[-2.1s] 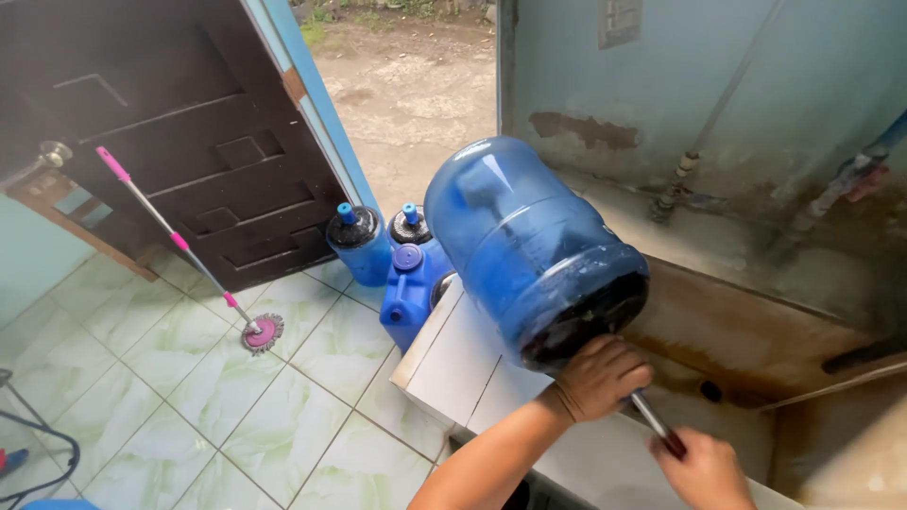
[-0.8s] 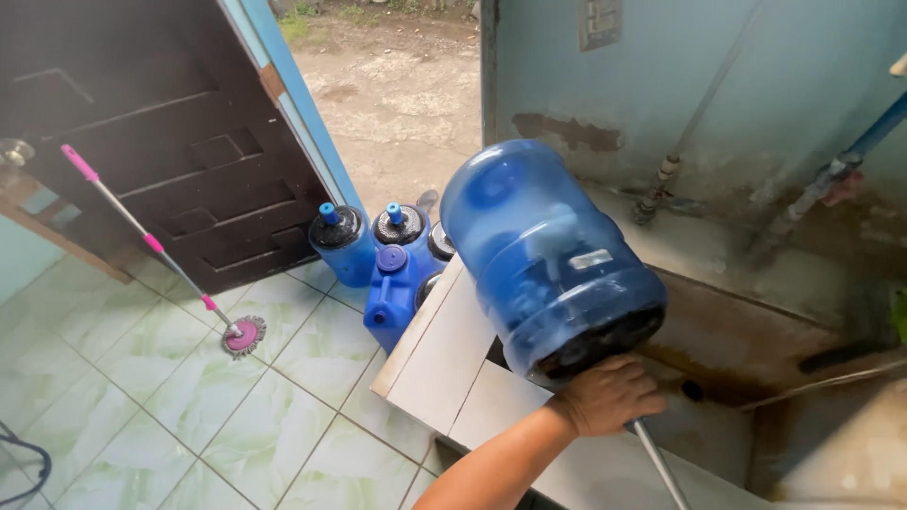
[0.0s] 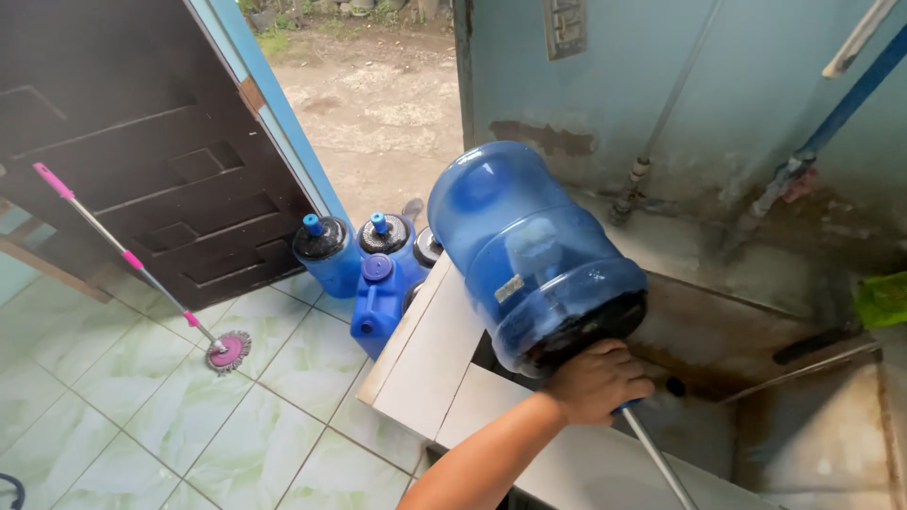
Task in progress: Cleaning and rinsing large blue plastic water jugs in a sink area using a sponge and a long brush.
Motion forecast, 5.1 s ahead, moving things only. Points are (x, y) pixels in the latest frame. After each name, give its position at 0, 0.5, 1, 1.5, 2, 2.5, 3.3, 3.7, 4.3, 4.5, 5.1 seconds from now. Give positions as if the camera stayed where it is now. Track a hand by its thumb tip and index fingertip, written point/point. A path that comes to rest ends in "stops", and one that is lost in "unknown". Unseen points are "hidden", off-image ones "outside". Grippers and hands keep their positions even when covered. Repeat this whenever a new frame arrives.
large translucent blue water jug: (534, 258) (540, 261) (537, 259) (534, 261) (541, 249) (536, 243) (520, 241) (530, 235) (531, 239) (532, 234) (522, 232)
long metal-handled bottle brush: (654, 440) (645, 437) (643, 434) (640, 431) (643, 421) (654, 416) (643, 406) (658, 398) (652, 410) (653, 394) (639, 397)
left hand: (612, 411)/(641, 391) (632, 414)/(651, 401) (628, 410)/(642, 403) (623, 404)/(640, 398) (622, 406)/(646, 396) (621, 387)/(648, 374) (612, 371)/(631, 363) (616, 382)/(638, 370) (624, 373)/(651, 363) (608, 379)/(630, 371) (616, 375)/(629, 360)

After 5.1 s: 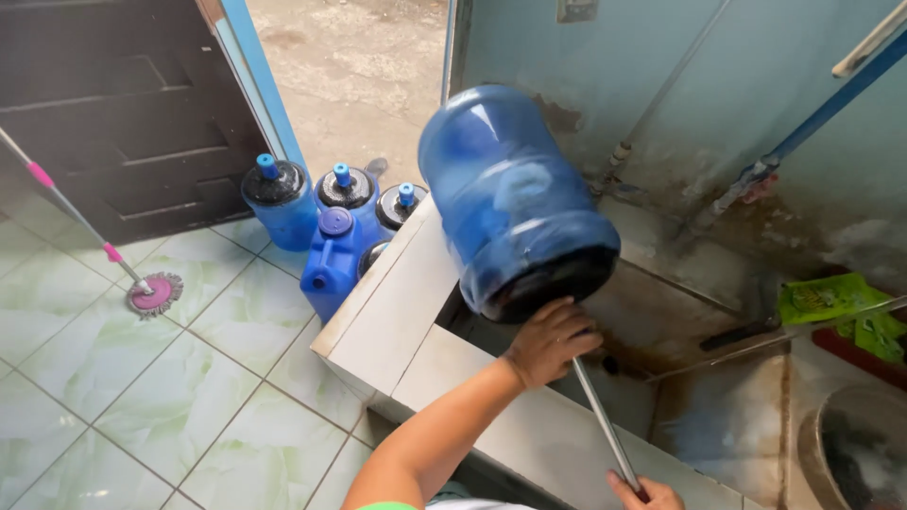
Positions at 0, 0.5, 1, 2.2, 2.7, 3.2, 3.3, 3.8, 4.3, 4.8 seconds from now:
large translucent blue water jug: (516, 203) (519, 209) (520, 204) (508, 205) (501, 208) (507, 203) (505, 204) (484, 200) stops
long metal-handled bottle brush: (585, 380) (617, 372) (611, 371) (590, 382) (594, 378) (607, 370) (607, 364) (604, 360) (605, 364) (606, 368)
left hand: (582, 352)/(598, 339) (570, 358)/(603, 343) (570, 353)/(596, 343) (578, 347)/(598, 345) (567, 361)/(593, 343) (582, 345)/(604, 334) (572, 348)/(597, 332) (573, 331)/(592, 317) (571, 343)/(587, 332) (576, 344)/(588, 335)
right hand: (614, 476)/(621, 485) (677, 458)/(688, 460) (642, 453)/(653, 453) (600, 459)/(611, 482) (623, 473)/(637, 484) outside/(632, 509) (693, 503)/(683, 485) (661, 499)/(661, 488) unknown

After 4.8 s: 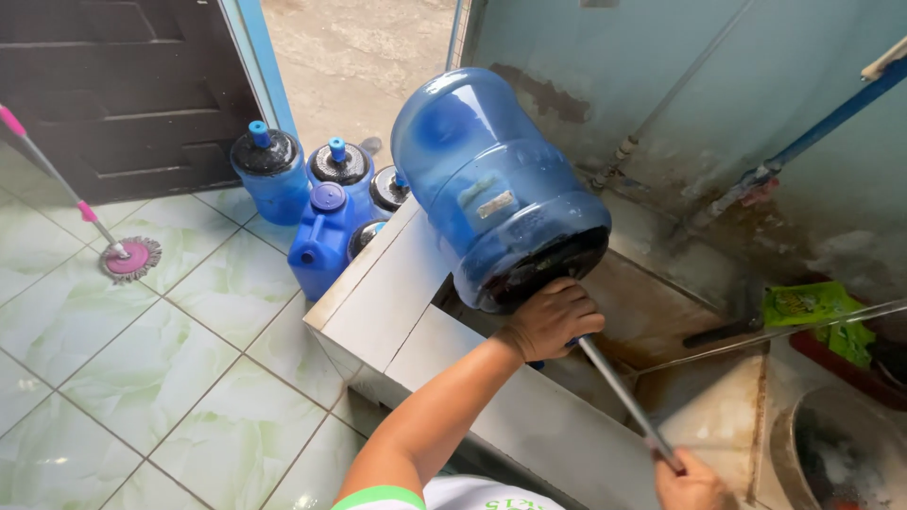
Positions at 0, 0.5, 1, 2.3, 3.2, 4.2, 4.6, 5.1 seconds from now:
large translucent blue water jug: (499, 190) (471, 197) (473, 194) (484, 198) (500, 203) stops
long metal-handled bottle brush: (598, 360) (587, 358) (596, 341) (588, 352) (579, 384) (576, 376) (583, 380) (583, 372)
left hand: (578, 333)/(592, 325) (565, 325)/(583, 318) (563, 329)/(589, 314) (565, 336)/(582, 325) (572, 351)/(582, 351) (580, 347)/(586, 342) (580, 342)/(588, 342) (578, 339)/(594, 337)
right hand: (655, 448)/(663, 459) (629, 472)/(630, 467) (707, 419)/(712, 440) (658, 448)/(666, 459) (593, 455)/(607, 483) (585, 433)/(605, 462) (608, 447)/(621, 465) (608, 466)/(606, 468)

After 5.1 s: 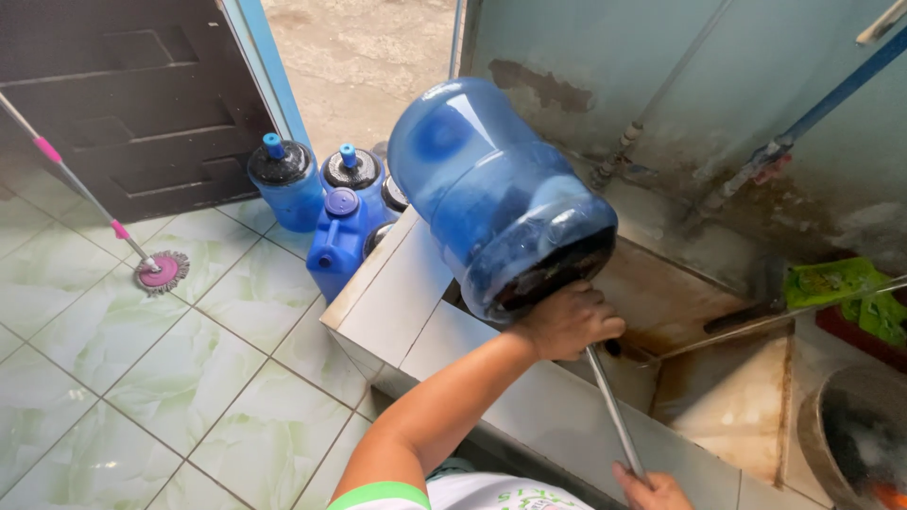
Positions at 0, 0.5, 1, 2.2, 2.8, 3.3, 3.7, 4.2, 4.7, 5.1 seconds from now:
large translucent blue water jug: (500, 198) (501, 191) (491, 200) (465, 194) (437, 202) (452, 199) (475, 205) (476, 201) (483, 205) (484, 210)
long metal-handled bottle brush: (598, 370) (607, 349) (605, 356) (581, 344) (576, 339) (586, 336) (595, 362) (572, 375) (603, 363) (581, 383)
left hand: (586, 336)/(602, 334) (591, 332)/(609, 318) (580, 335)/(597, 323) (557, 332)/(575, 312) (542, 313)/(563, 301) (548, 320)/(567, 311) (563, 339)/(570, 336) (575, 335)/(576, 334) (568, 343)/(584, 338) (578, 344)/(579, 344)
right hand: (628, 465)/(627, 466) (669, 450)/(678, 458) (684, 451)/(693, 452) (635, 445)/(645, 463) (632, 447)/(640, 457) (686, 408)/(692, 409) (627, 411)/(637, 417) (582, 436)/(602, 464) (642, 406)/(649, 413) (590, 441)/(603, 467)

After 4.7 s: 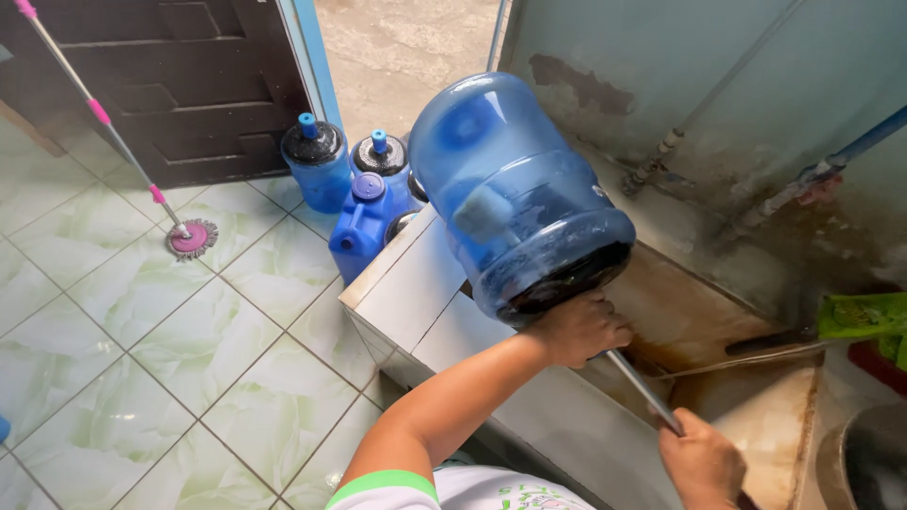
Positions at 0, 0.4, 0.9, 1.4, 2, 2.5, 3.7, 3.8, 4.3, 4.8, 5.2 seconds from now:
long metal-handled bottle brush: (625, 367) (599, 385) (609, 375) (598, 367) (598, 365) hidden (595, 390) (600, 393) (602, 400) (606, 377) (612, 363)
left hand: (592, 344)/(609, 340) (603, 345)/(604, 346) (596, 348)/(612, 340) (596, 324)/(605, 317) (597, 332)/(618, 311) (586, 339)/(608, 317) (599, 354)/(606, 352) (597, 354)/(604, 353) (602, 359)/(607, 357) (594, 351)/(609, 344) (592, 345)/(614, 324)
right hand: (663, 414)/(669, 423) (603, 444)/(614, 471) (646, 467)/(650, 478) (627, 476)/(634, 487) (637, 468)/(643, 478) unknown

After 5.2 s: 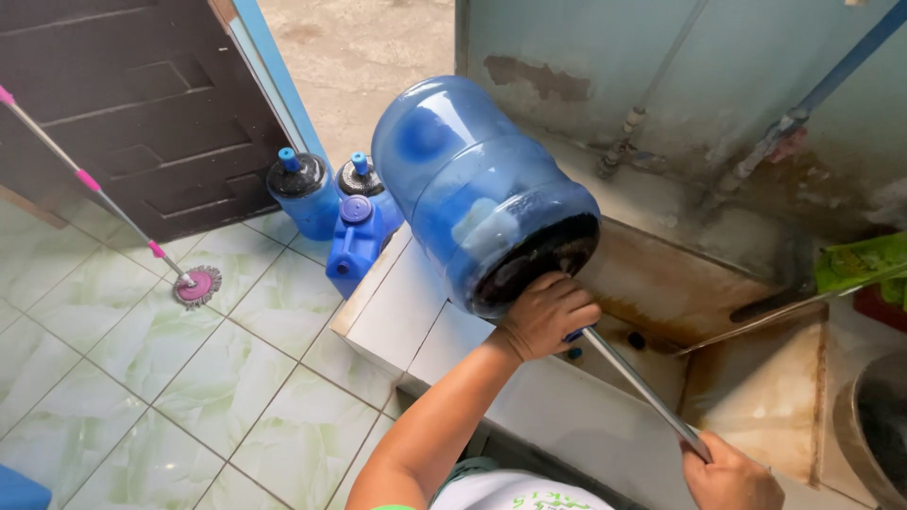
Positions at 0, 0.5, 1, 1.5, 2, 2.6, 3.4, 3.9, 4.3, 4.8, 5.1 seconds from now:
large translucent blue water jug: (485, 195) (486, 194) (486, 196) (482, 199) (494, 194) (496, 190) (473, 201) (480, 197) (468, 202) (463, 210) (471, 204)
long metal-handled bottle brush: (607, 350) (601, 356) (599, 359) (602, 360) (597, 364) (595, 360) (590, 366) (600, 358) stops
right hand: (674, 439)/(683, 433) (667, 433)/(678, 438) (642, 437)/(653, 444) (629, 447)/(633, 458) (637, 451)/(643, 461) (615, 442)/(625, 460) (613, 437)/(623, 460) (639, 443)/(652, 462) (635, 429)/(648, 443) (626, 450)/(633, 456) (630, 429)/(644, 447)

